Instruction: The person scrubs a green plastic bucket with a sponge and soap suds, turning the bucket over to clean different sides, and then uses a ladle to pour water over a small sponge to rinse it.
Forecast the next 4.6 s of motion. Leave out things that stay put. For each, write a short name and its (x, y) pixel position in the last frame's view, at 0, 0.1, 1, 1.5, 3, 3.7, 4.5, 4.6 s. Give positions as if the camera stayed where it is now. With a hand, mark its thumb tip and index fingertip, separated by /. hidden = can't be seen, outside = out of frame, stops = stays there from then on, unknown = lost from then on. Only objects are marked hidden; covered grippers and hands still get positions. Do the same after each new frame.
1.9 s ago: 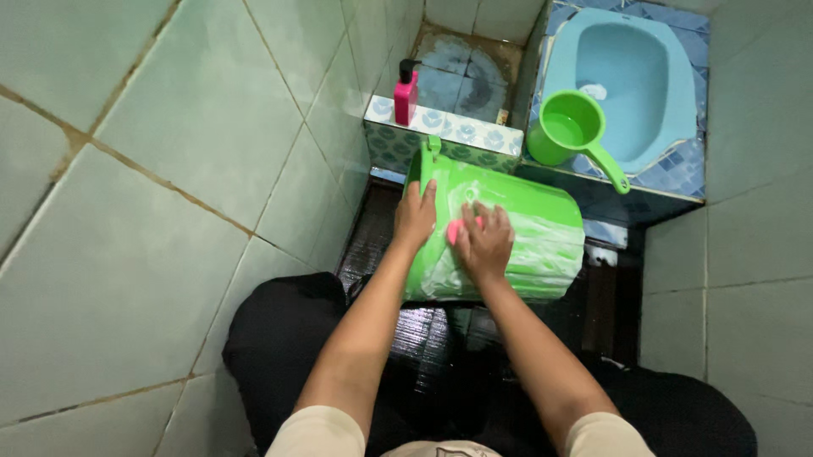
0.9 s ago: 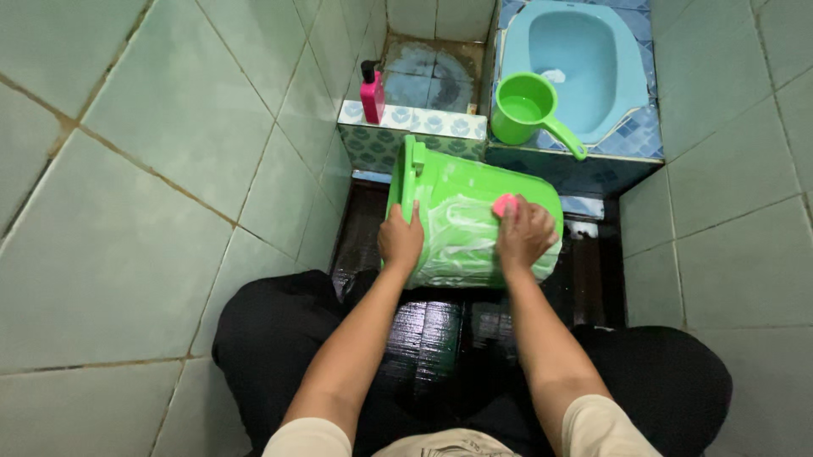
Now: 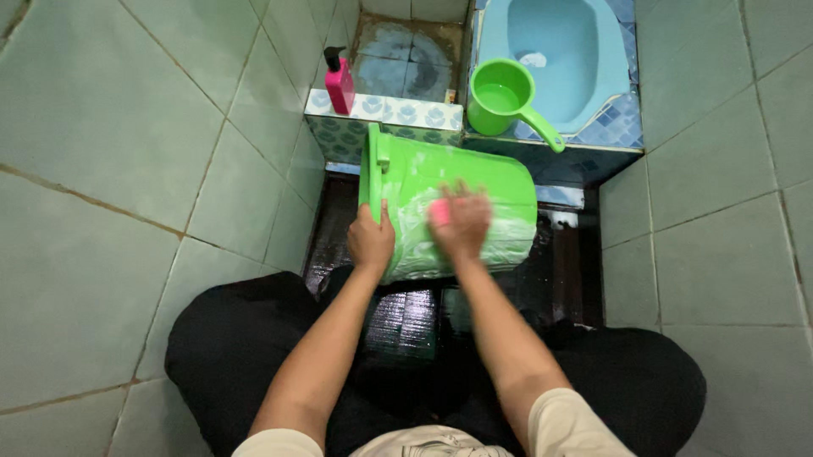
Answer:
pink sponge: (446, 212) (502, 205) (477, 202) (529, 204) (508, 205) (535, 203) (441, 213) (447, 213)
right hand: (431, 208)/(444, 187) (490, 197)/(507, 186) (470, 192)/(480, 181) (517, 195)/(532, 190) (495, 198)/(514, 189) (518, 195)/(531, 188) (415, 216)/(427, 192) (434, 210)/(449, 189)

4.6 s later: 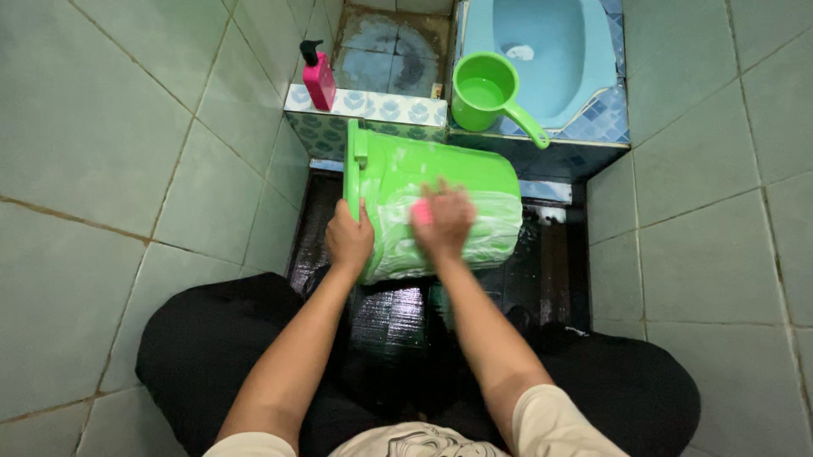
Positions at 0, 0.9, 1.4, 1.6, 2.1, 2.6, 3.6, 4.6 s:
green plastic bucket: (432, 203) (427, 203) (428, 204) (429, 205) (423, 206) (415, 208) stops
pink sponge: (429, 212) (494, 201) (506, 215) (431, 232) (480, 207) (386, 164) (395, 203) (392, 225)
right hand: (416, 210)/(431, 188) (485, 195)/(496, 185) (486, 209)/(504, 191) (413, 229)/(425, 202) (467, 205)/(495, 185) (383, 163)/(389, 149) (390, 200)/(393, 178) (386, 224)/(387, 202)

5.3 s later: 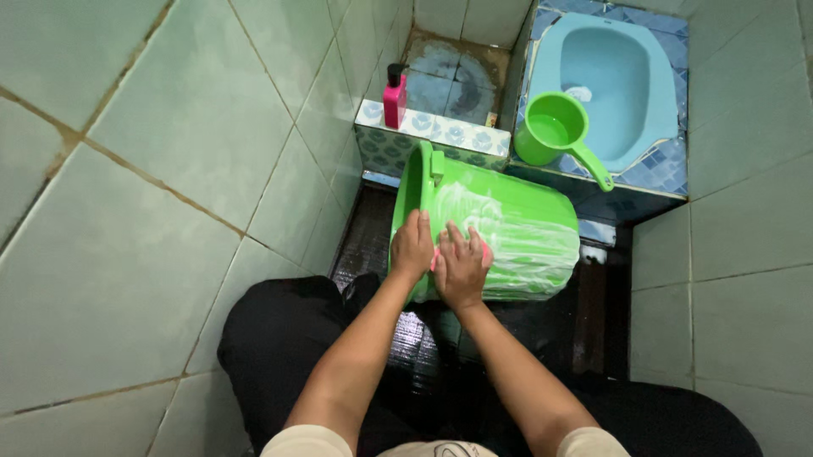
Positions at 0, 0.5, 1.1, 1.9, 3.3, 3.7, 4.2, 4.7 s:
green plastic bucket: (484, 228) (485, 227) (485, 228) (502, 243) stops
pink sponge: (461, 256) (461, 240) (463, 224) (519, 272) (551, 244) (562, 251) (523, 251) (507, 245)
left hand: (425, 212)/(425, 223) (425, 211)/(425, 218) (426, 209)/(426, 219) (443, 274)/(426, 263) (446, 226)/(428, 193) stops
right hand: (440, 254)/(446, 229) (441, 239)/(444, 215) (445, 218)/(449, 199) (502, 261)/(533, 252) (546, 236)/(561, 229) (553, 242)/(569, 235) (507, 241)/(530, 228) (485, 238)/(496, 222)

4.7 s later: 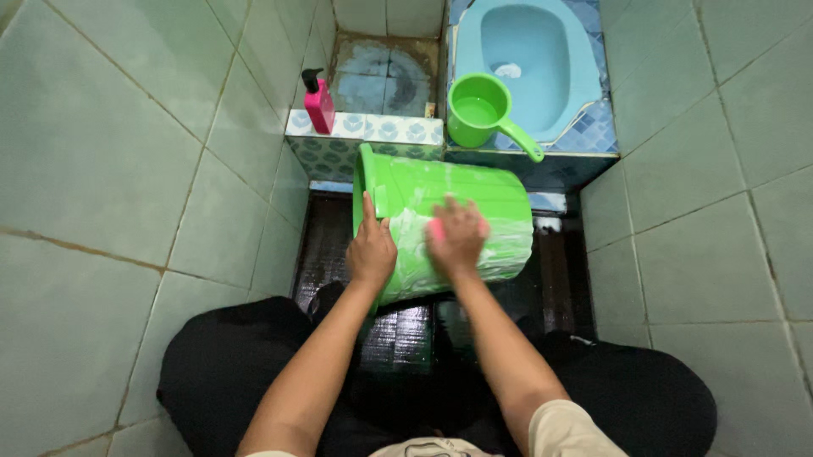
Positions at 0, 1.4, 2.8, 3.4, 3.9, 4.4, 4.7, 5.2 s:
pink sponge: (452, 228) (487, 228) (420, 232) (419, 240) (417, 244) (415, 201) (416, 254) (415, 242)
right hand: (430, 226)/(437, 208) (481, 218)/(492, 206) (405, 223)/(410, 199) (398, 238)/(397, 215) (397, 244)/(396, 227) (397, 194)/(398, 180) (399, 250)/(397, 229) (397, 244)/(394, 224)

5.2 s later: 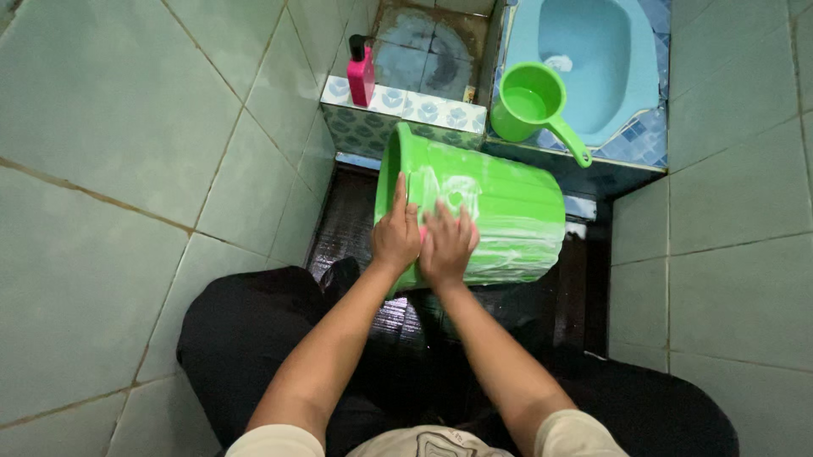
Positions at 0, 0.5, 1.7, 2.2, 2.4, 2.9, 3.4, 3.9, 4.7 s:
pink sponge: (446, 235) (456, 199) (470, 241) (530, 226) (477, 230) (529, 227) (568, 227) (541, 228) (538, 227)
left hand: (414, 208)/(399, 175) (414, 209)/(398, 175) (424, 188)/(407, 192) (424, 209)/(391, 175) (423, 208)/(396, 178) stops
right hand: (427, 234)/(427, 212) (434, 193)/(447, 176) (449, 235)/(472, 218) (512, 216)/(537, 203) (454, 223)/(464, 203) (522, 210)/(539, 198) (554, 219)/(565, 211) (530, 218)/(547, 203) (528, 218)/(543, 207)

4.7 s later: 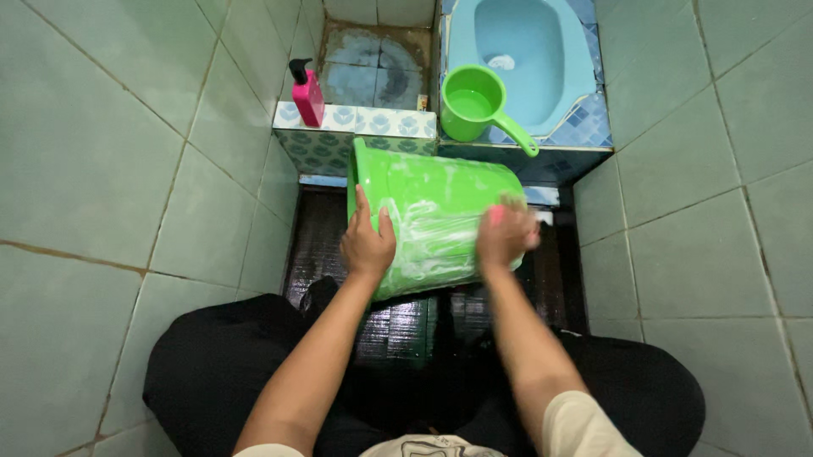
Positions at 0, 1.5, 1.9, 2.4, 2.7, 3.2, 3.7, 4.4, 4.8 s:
pink sponge: (502, 217) (460, 226) (462, 222) (498, 214) (468, 221) (441, 236) (433, 248) (425, 226) (491, 220)
right hand: (491, 209)/(504, 196) (439, 219)/(446, 197) (439, 214)/(451, 192) (490, 200)/(499, 187) (452, 210)/(453, 197) (424, 234)/(427, 217) (407, 258)/(414, 236) (408, 223)/(417, 194) (491, 216)/(505, 204)

